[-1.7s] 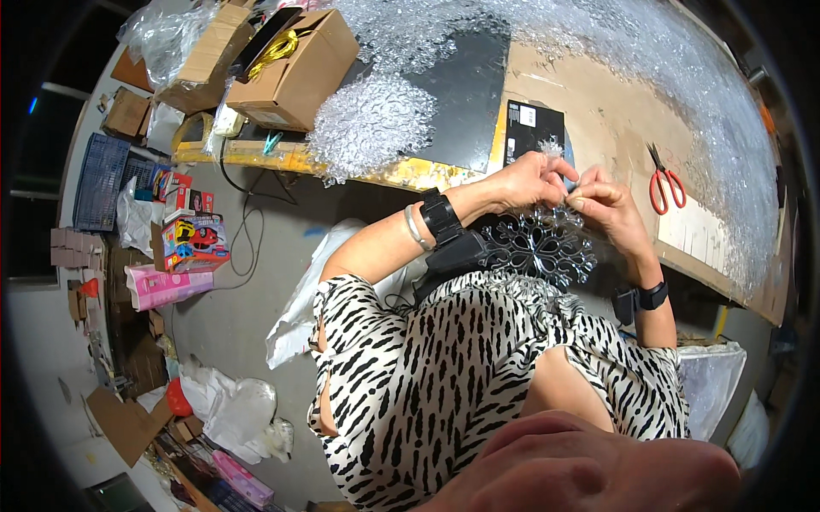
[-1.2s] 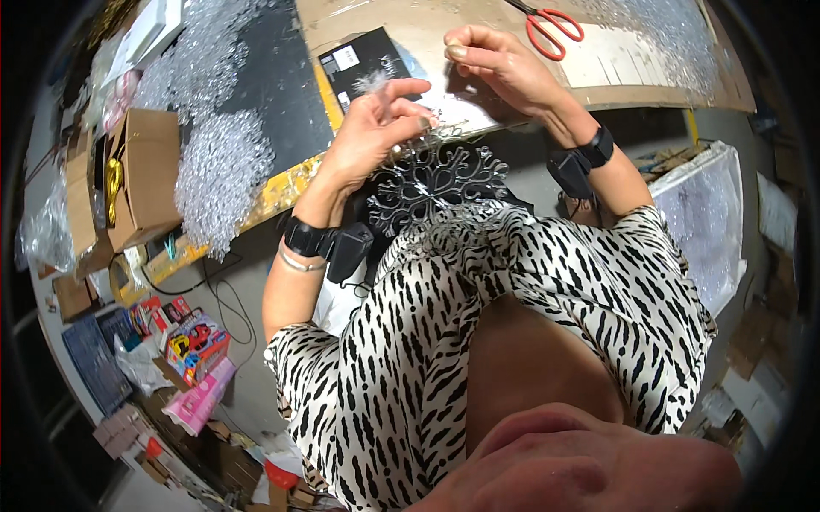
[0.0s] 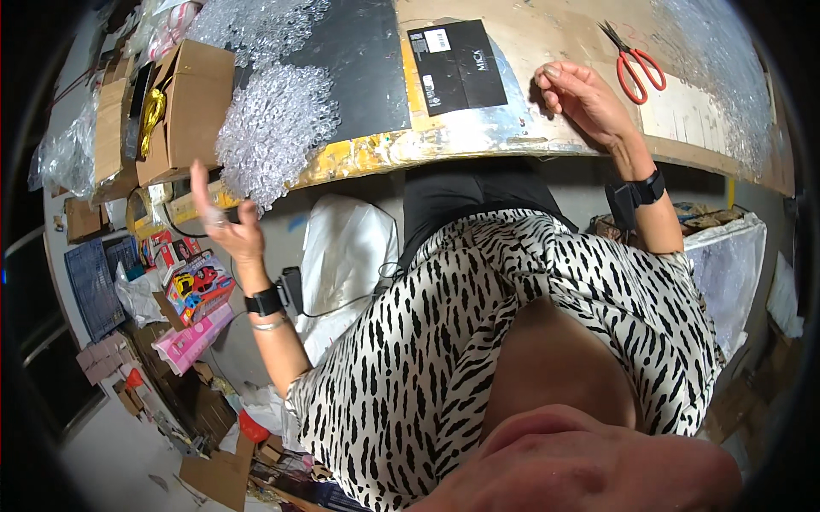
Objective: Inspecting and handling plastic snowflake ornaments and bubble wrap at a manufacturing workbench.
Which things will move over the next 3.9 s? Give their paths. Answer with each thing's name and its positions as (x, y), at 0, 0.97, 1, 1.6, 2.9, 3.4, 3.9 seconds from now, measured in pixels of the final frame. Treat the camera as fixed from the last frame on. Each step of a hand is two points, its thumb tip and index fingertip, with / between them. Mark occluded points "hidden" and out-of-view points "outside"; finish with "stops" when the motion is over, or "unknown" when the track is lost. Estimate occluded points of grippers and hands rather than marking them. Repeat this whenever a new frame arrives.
clear plastic snowflake ornament: hidden hidden hidden hidden hidden outside (429, 16)
bundle of silver strings: (214, 216) (366, 123) (371, 120) (399, 76) outside outside outside
left hand: (249, 197)/(200, 166) (411, 117)/(408, 105) (414, 115)/(412, 103) (452, 98)/(450, 85) outside outside outside
right hand: (551, 68)/(542, 85) (460, 93)/(463, 85) (458, 92)/(461, 84) (492, 67)/(495, 78) (557, 75)/(557, 92) (564, 96)/(564, 108) (577, 111)/(571, 115)

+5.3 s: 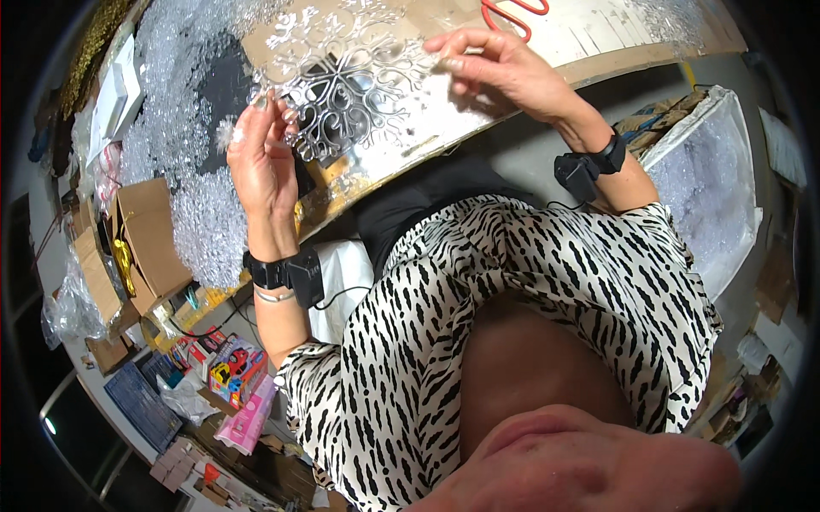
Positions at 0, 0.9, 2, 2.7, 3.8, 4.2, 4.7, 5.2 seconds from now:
clear plastic snowflake ornament: (343, 84) (364, 88) (403, 183) (402, 182) (410, 187) (412, 182) (411, 192) (423, 189)
bundle of silver strings: (229, 134) (252, 159) (319, 156) (331, 164) (336, 163) (334, 156) (362, 132) (354, 136)
left hand: (263, 108)/(270, 95) (300, 146)/(285, 113) (370, 157)/(372, 147) (379, 163)/(379, 152) (386, 167)/(385, 157) (383, 164)/(383, 154) (402, 153)/(405, 152) (403, 153)/(410, 145)
right hand: (449, 64)/(451, 72) (459, 68)/(460, 66) (415, 125)/(422, 135) (413, 125)/(420, 134) (408, 118)/(411, 126) (411, 119)/(412, 128) (399, 129)/(406, 140) (401, 123)/(401, 138)

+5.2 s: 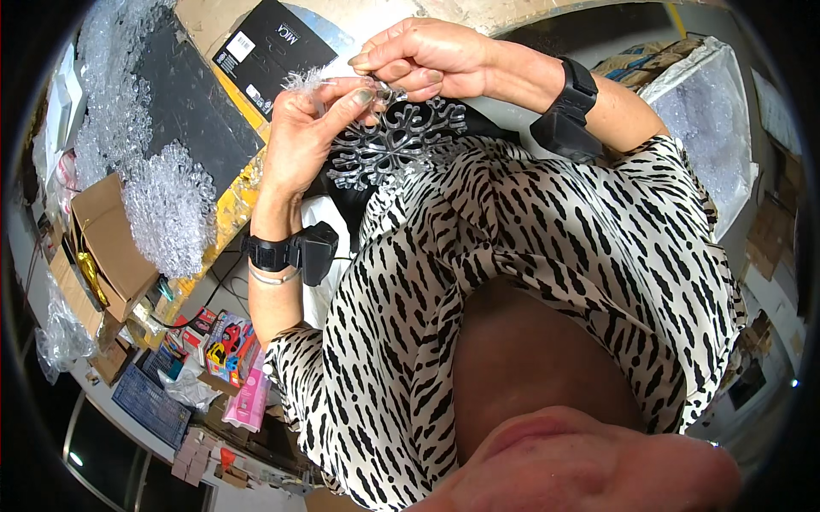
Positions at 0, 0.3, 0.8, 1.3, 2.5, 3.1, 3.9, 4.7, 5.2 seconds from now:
clear plastic snowflake ornament: (395, 136) (393, 137) (384, 146) (369, 143) (381, 131) (409, 117) (415, 123) (419, 126) (317, 132)
bundle of silver strings: (305, 83) (303, 81) (300, 76) (271, 65) (282, 51) (282, 60) (305, 58) (305, 62) (165, 83)
left hand: (367, 95)/(375, 85) (368, 87)/(376, 78) (360, 80)/(366, 76) (331, 68)/(341, 66) (347, 58)/(356, 51) (350, 59)/(360, 55) (390, 80)/(363, 24) (386, 87)/(361, 32) (236, 91)/(207, 46)
right hand: (361, 61)/(363, 78) (362, 57)/(370, 71) (395, 119)/(404, 81) (379, 44)/(373, 64) (404, 71)/(392, 82) (396, 19)/(362, 38) (380, 44)/(383, 56) outside outside

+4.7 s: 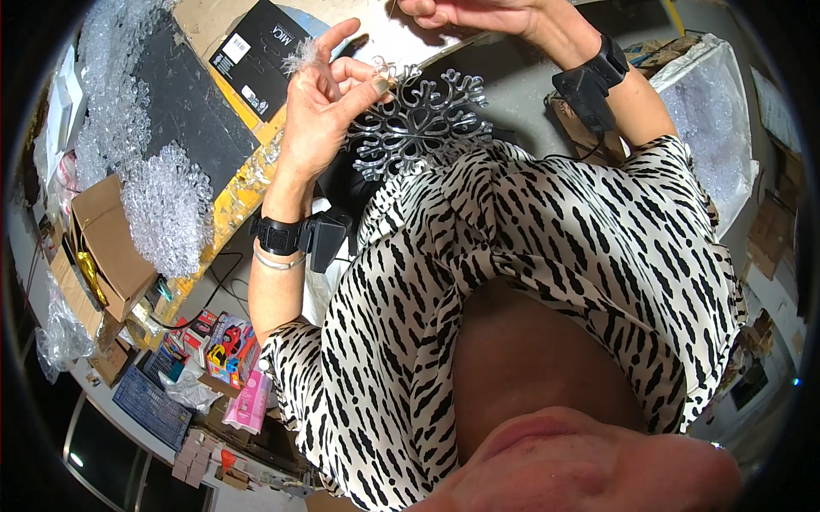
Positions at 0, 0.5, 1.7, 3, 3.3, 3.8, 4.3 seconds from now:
clear plastic snowflake ornament: (415, 120) (325, 119) (157, 231) stops
clear plastic snowflake ornament: hidden hidden hidden hidden hidden (125, 24) (289, 56)
bundle of silver strings: (302, 59) (165, 79) (272, 31) (226, 39) (122, 55) (86, 92) (150, 131)
left hand: (383, 84)/(358, 29) (234, 86)/(206, 43) (359, 57)/(384, 28) (255, 3)/outside (146, 41)/(128, 41) (98, 67)/(98, 56) (191, 99)/(207, 81)
right hand: outside outside (311, 19)/(312, 26) outside outside (446, 3)/(449, 14) (407, 10)/(399, 17)

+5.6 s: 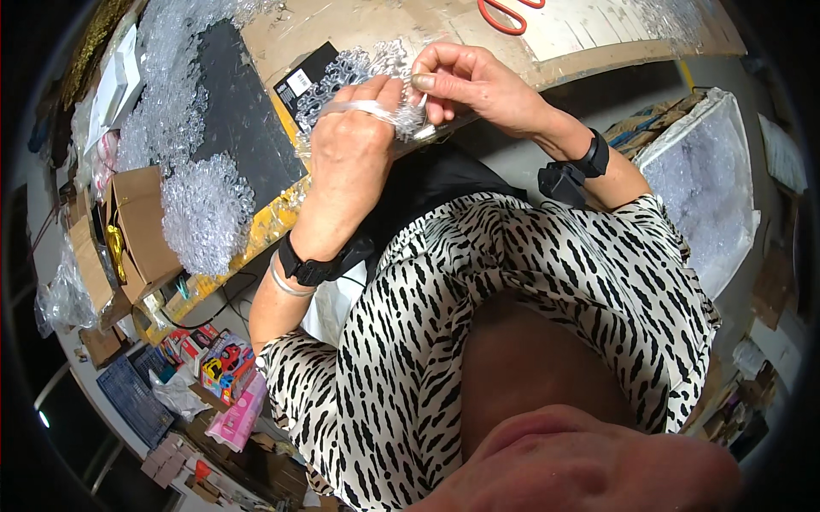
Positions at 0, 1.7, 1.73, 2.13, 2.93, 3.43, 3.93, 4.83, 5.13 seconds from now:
clear plastic snowflake ornament: (361, 90) (415, 193) (415, 193) (414, 192) (416, 180) (419, 185) (422, 185) (426, 185) (430, 185)
bundle of silver strings: (391, 115) (353, 142) (353, 142) (357, 150) (383, 153) (361, 126) (369, 126) (371, 116) (381, 111)
left hand: (387, 128)/(398, 82) (397, 156)/(399, 140) (398, 157)/(400, 139) (398, 160)/(400, 141) (405, 162)/(408, 144) (408, 161)/(417, 139) (412, 167)/(423, 144) (423, 130)/(428, 132) (431, 131)/(437, 129)
right hand: (422, 77)/(418, 85) (420, 146)/(387, 95) (420, 145)/(388, 95) (422, 144)/(392, 101) (420, 135)/(417, 140) (413, 116)/(418, 127) (409, 106)/(415, 118) (446, 92)/(449, 108) (429, 93)/(427, 120)

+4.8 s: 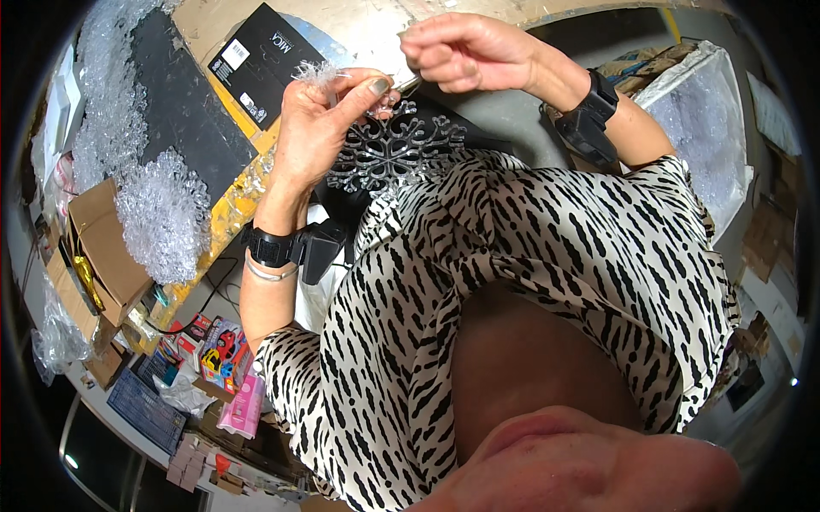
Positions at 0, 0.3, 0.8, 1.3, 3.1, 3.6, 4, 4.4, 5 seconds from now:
clear plastic snowflake ornament: (395, 146) (399, 145) (397, 143) (398, 138) (164, 219) stops
bundle of silver strings: (316, 77) (329, 68) (311, 65) (308, 77) (77, 243) (246, 79) (259, 57) (272, 54) (250, 59)
left hand: (383, 84)/(390, 85) (393, 84)/(402, 81) (383, 79)/(393, 79) (376, 82)/(387, 78) (100, 223)/(87, 208) (326, 106)/(337, 63) (340, 82)/(366, 47) (346, 80)/(377, 55) (295, 49)/(352, 34)
right hand: (409, 35)/(414, 55) (386, 39)/(386, 72) (425, 99)/(435, 104) (412, 65)/(374, 70) outside/(382, 18) (299, 69)/(279, 53) (307, 36)/(306, 39) (310, 48)/(318, 48) (325, 13)/(324, 27)

